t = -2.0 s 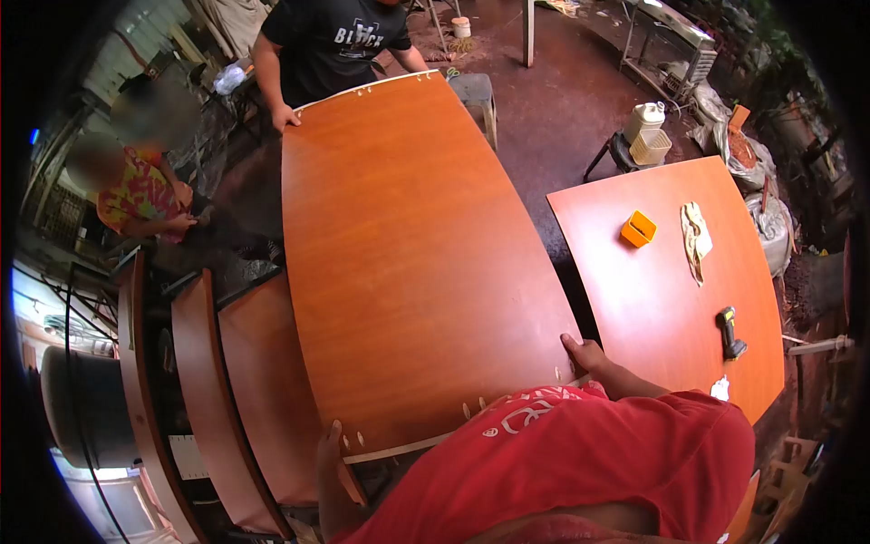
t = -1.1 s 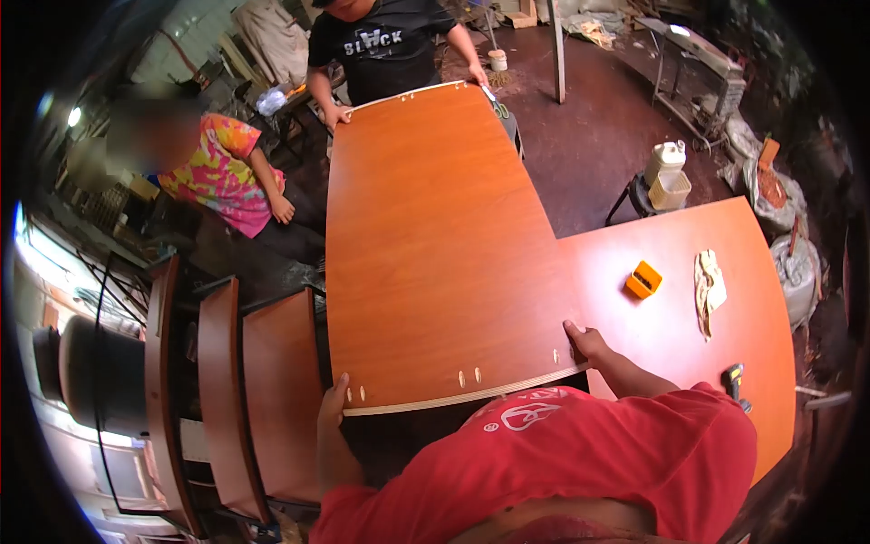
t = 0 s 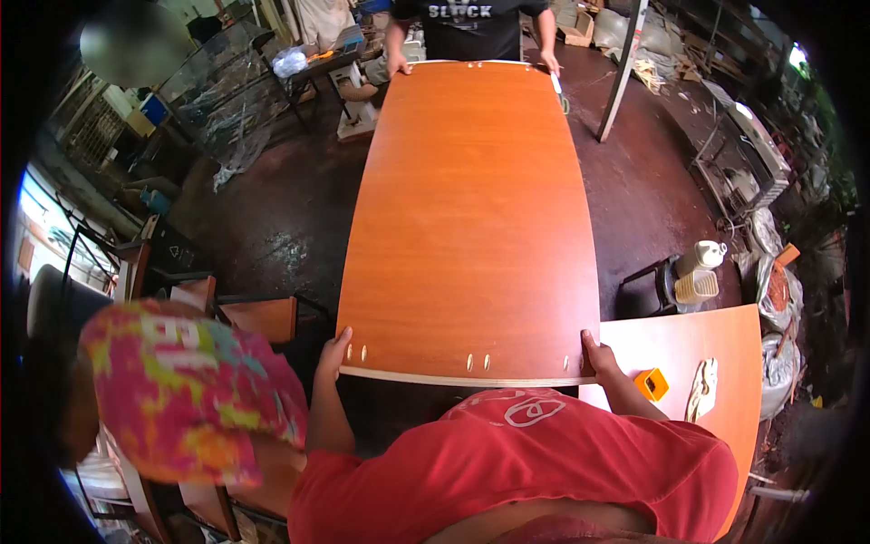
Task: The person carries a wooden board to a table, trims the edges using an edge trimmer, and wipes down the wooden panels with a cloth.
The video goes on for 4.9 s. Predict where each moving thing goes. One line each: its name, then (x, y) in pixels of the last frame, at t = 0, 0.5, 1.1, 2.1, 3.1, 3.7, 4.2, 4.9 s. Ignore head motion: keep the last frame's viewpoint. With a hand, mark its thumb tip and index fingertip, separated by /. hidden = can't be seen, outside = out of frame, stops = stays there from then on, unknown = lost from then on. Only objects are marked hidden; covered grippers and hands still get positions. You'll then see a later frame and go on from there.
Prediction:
wooden board assembly with pocket holes: (472, 224) (487, 192) (473, 173) (446, 123) (542, 159) stops
left hand: (348, 325)/(350, 327) (362, 247)/(360, 260) (342, 169)/(346, 184) (365, 85)/(366, 92) (383, 133)/(389, 122) (446, 240)/(450, 239) (570, 408)/(561, 389) outside
right hand: (584, 328)/(581, 342) (581, 287)/(581, 311) (504, 256)/(496, 274) (373, 164)/(370, 172) (378, 201)/(380, 215) (430, 427)/(420, 428) (382, 489)/(378, 484) outside

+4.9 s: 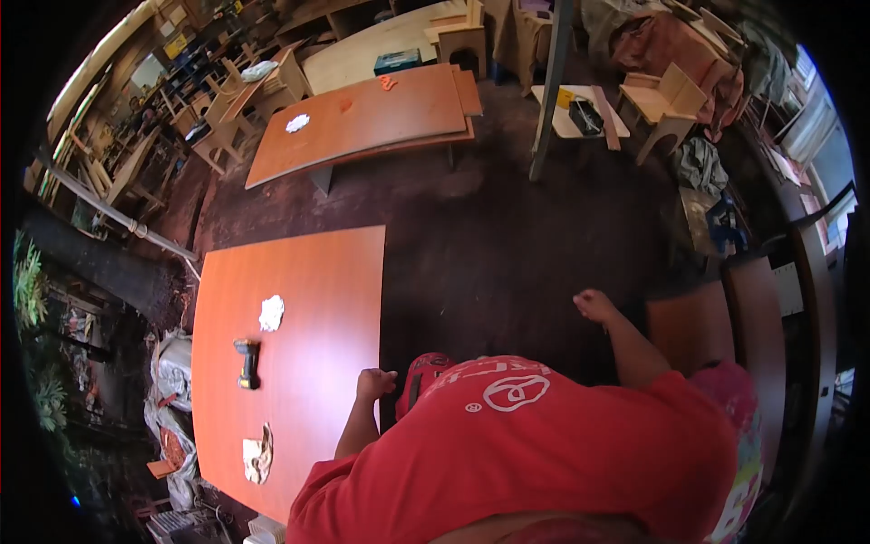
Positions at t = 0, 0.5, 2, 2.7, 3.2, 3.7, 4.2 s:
left hand: (392, 370)/(390, 380) (398, 258)/(401, 256) (446, 145)/(447, 146) (435, 85)/(432, 89) (399, 90)/(389, 92) stops
right hand: (575, 295)/(578, 300) (545, 221)/(553, 227) (515, 64)/(521, 66) (409, 73)/(412, 76) (391, 76)/(394, 78) (401, 68)/(396, 69) (391, 75)/(382, 79)

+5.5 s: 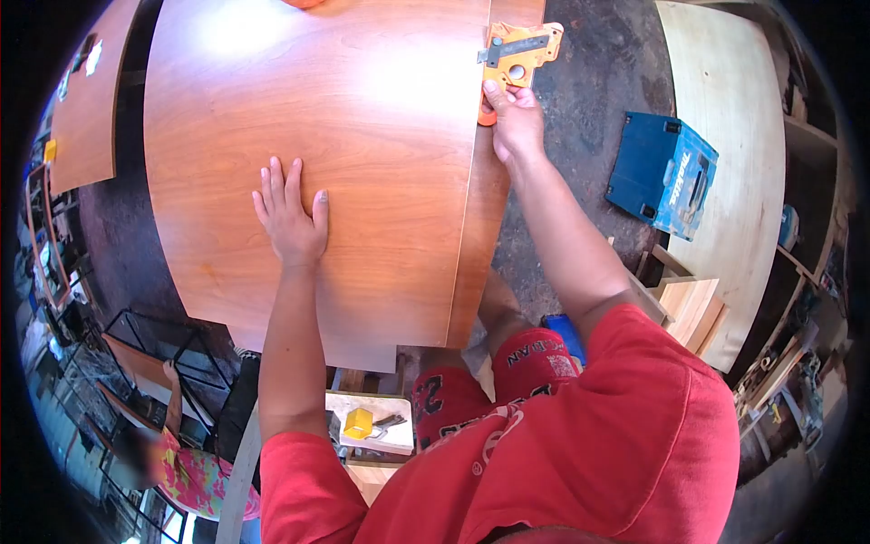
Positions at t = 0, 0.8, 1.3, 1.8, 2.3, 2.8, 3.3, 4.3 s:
orange edge trimmer: (515, 61) (517, 67) (516, 71) (513, 96) (513, 98) (510, 129) (506, 144) (490, 242)
right hand: (486, 79)/(493, 74) (488, 90)/(485, 87) (489, 89)/(486, 85) (488, 110)/(484, 104) (486, 119)/(482, 113) (482, 150)/(479, 142) (479, 168)/(476, 159) (467, 268)/(467, 258)

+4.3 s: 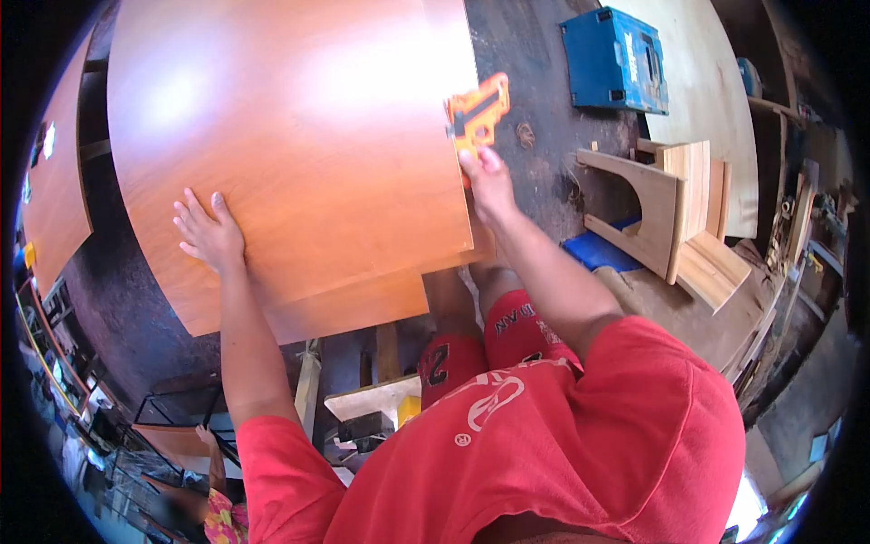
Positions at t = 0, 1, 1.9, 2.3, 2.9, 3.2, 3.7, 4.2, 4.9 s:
orange edge trimmer: (476, 118) (544, 219) (644, 63) outside hidden hidden hidden outside outside
right hand: (462, 148)/(459, 142) (530, 250)/(525, 244) (649, 74)/(643, 74) outside unknown

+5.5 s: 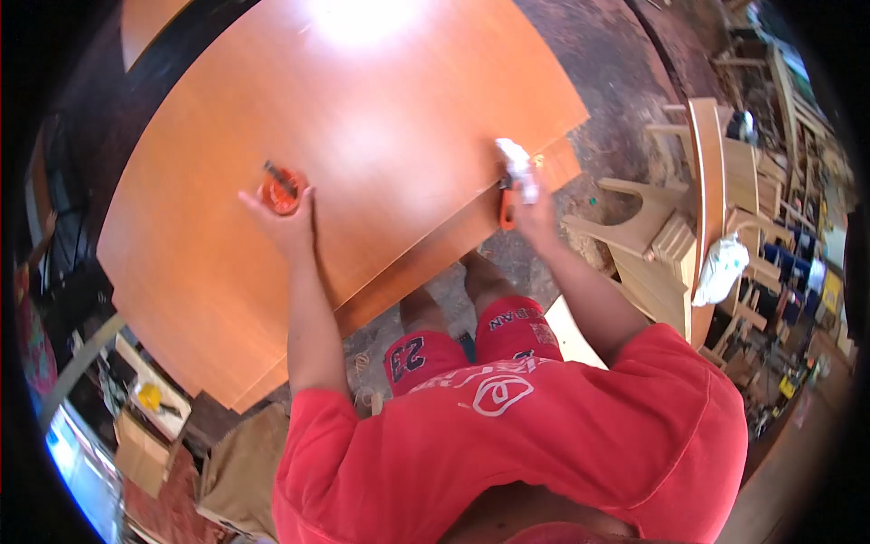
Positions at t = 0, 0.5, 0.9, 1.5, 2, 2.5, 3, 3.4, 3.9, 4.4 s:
white cloth: (518, 169) (575, 110) (507, 143) (469, 190) (461, 186) (283, 337) (273, 341) (279, 338) (294, 306) (282, 337)
small orange plastic cup: (283, 190) (384, 319) (392, 292) (397, 281) (397, 281) (397, 281) (397, 281) (397, 281) (400, 286) (367, 346)
left hand: (315, 184)/(247, 186) (440, 310)/(382, 285) (436, 287)/(404, 263) (329, 344)/(317, 345) (287, 366)/(301, 324) (254, 401)/(261, 366) (343, 364)/(344, 362) (388, 303)/(386, 304) (394, 293)/(394, 292) (364, 355)/(361, 351)
right hand: (503, 193)/(506, 167) (560, 117)/(563, 101) (524, 132)/(526, 113) (494, 203)/(468, 192) (475, 198)/(447, 189) (299, 344)/(277, 350) (289, 345)/(265, 349) (291, 335)/(264, 340) (299, 311)/(278, 301) (293, 342)/(271, 340)

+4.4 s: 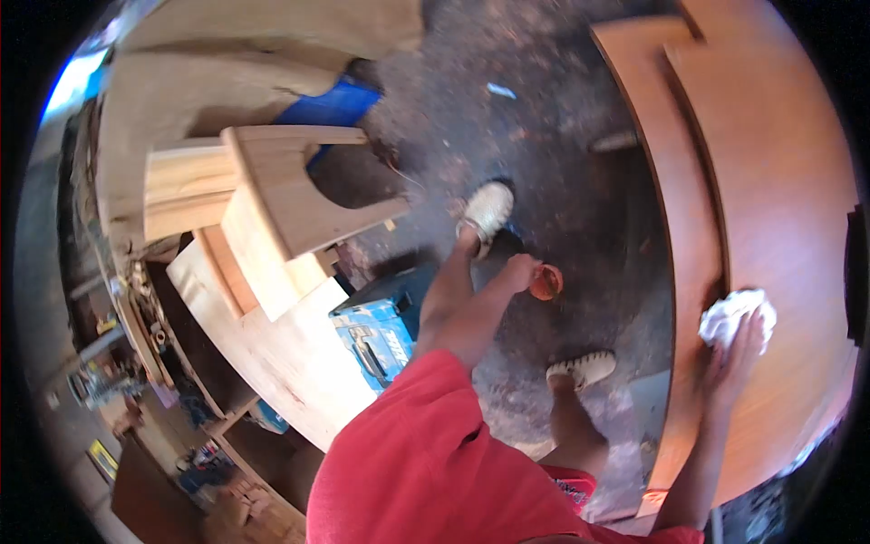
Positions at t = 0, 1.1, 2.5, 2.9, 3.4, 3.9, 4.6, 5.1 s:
white cloth: (737, 321) (727, 330) (735, 414) (691, 462) (711, 405) (714, 399) (735, 368) (743, 345)
left hand: (531, 269)/(536, 264) (169, 4)/outside (778, 116)/(757, 108) (807, 157)/(816, 133) (817, 213)/(839, 209) (824, 239)/(843, 241) unknown
right hand: (725, 335)/(750, 310) (715, 317)/(754, 301) (757, 419)/(765, 393) (694, 487)/(713, 461) (711, 425)/(723, 405) (717, 407)/(718, 394) (744, 391)/(730, 388) (753, 368)/(735, 372)

